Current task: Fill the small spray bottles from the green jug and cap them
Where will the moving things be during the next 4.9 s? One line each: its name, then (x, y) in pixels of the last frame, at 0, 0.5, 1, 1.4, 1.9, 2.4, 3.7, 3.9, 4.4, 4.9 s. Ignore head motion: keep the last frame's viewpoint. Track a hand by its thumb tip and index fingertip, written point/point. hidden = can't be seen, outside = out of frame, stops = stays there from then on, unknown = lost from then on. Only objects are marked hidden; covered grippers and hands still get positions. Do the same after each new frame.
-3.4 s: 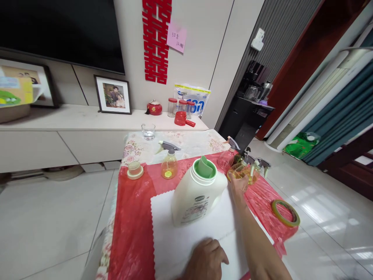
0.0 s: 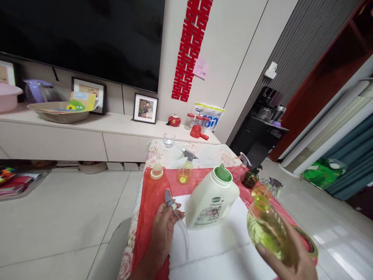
ribbed yellow spray bottle: (269, 231) (257, 186) (251, 177) (250, 176) (248, 173) (249, 172) (247, 169) stops
right hand: (261, 237)/(273, 210) (256, 195)/(261, 169) (257, 186)/(255, 161) (254, 184)/(252, 160) (255, 181)/(250, 159) (257, 180)/(250, 159) (257, 176)/(248, 157) (258, 175)/(248, 157) (258, 173)/(246, 156) (260, 171)/(246, 156)

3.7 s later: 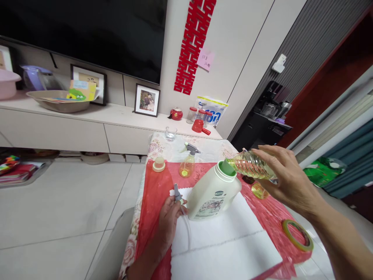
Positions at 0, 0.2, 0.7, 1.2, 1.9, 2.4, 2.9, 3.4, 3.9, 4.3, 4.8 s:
ribbed yellow spray bottle: (252, 165) (252, 165) (252, 164) (252, 163) (252, 160) (253, 159) (252, 157) (252, 158) (266, 211) (226, 265) (216, 268)
gray spray head with long tube: (178, 195) (178, 195) (178, 195) (178, 195) (177, 195) (178, 195) (178, 195) (178, 195) (175, 193) (166, 195) (163, 198)
left hand: (182, 200)/(180, 200) (182, 200)/(181, 199) (182, 200)/(181, 201) (183, 200)/(181, 200) (183, 200)/(181, 200) (182, 200)/(181, 200) (182, 200)/(181, 201) (182, 200)/(181, 201) (178, 196)/(177, 199) (169, 198)/(169, 197) (169, 202)/(168, 199)
right hand: (262, 172)/(254, 153) (263, 171)/(254, 152) (263, 169)/(253, 152) (265, 167)/(252, 151) (267, 161)/(251, 150) (273, 162)/(250, 149) (268, 159)/(248, 148) (268, 161)/(251, 149) (258, 224)/(269, 193) outside/(234, 245) outside/(226, 245)

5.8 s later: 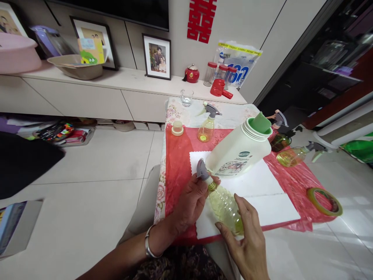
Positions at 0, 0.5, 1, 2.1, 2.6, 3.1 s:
ribbed yellow spray bottle: (226, 208) (225, 211) (226, 208) (223, 200) (225, 200) (222, 202)
gray spray head with long tube: (203, 171) (204, 172) (201, 170) (194, 166) stops
left hand: (208, 182)/(210, 177) (209, 185)/(211, 178) (208, 182)/(209, 177) (200, 175)/(201, 172) stops
right hand: (223, 220)/(236, 196) (225, 223)/(233, 197) (238, 218)/(245, 193) (228, 218)/(243, 195) (230, 217)/(245, 196) (226, 220)/(236, 197)

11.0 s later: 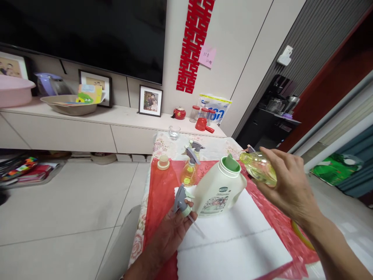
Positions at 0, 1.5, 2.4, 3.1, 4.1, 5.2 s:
smooth yellow spray bottle: (258, 168) (257, 148) (259, 144) (275, 214) (214, 252) (213, 255)
gray and green spray head: (182, 201) (184, 202) (184, 201) (178, 199) (185, 210) (185, 210)
left hand: (183, 211)/(184, 200) (184, 212)/(186, 202) (185, 211)/(187, 203) (180, 209)/(181, 199) (190, 227)/(191, 213) (190, 229)/(193, 214)
right hand: (259, 172)/(261, 150) (252, 155)/(238, 151) (256, 152)/(237, 148) (266, 221)/(271, 185) (211, 264)/(217, 226) outside/(230, 225)

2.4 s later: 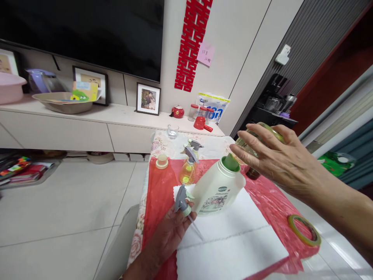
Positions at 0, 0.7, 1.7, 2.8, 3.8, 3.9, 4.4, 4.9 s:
smooth yellow spray bottle: (258, 143) (273, 211) (213, 250) (212, 254) (209, 247) (209, 246) (208, 246) (208, 251)
gray and green spray head: (182, 201) (177, 198) (184, 210) (184, 210) (180, 208) stops
left hand: (184, 211)/(185, 202) (179, 208)/(180, 198) (189, 226)/(190, 212) (189, 228)/(192, 213) (185, 225)/(187, 211) stops
right hand: (255, 151)/(236, 148) (264, 219)/(269, 183) (210, 261)/(215, 225) (221, 279)/(229, 224) (229, 257)/(227, 228) (221, 267)/(227, 227) (220, 263)/(226, 231) (236, 256)/(220, 231)

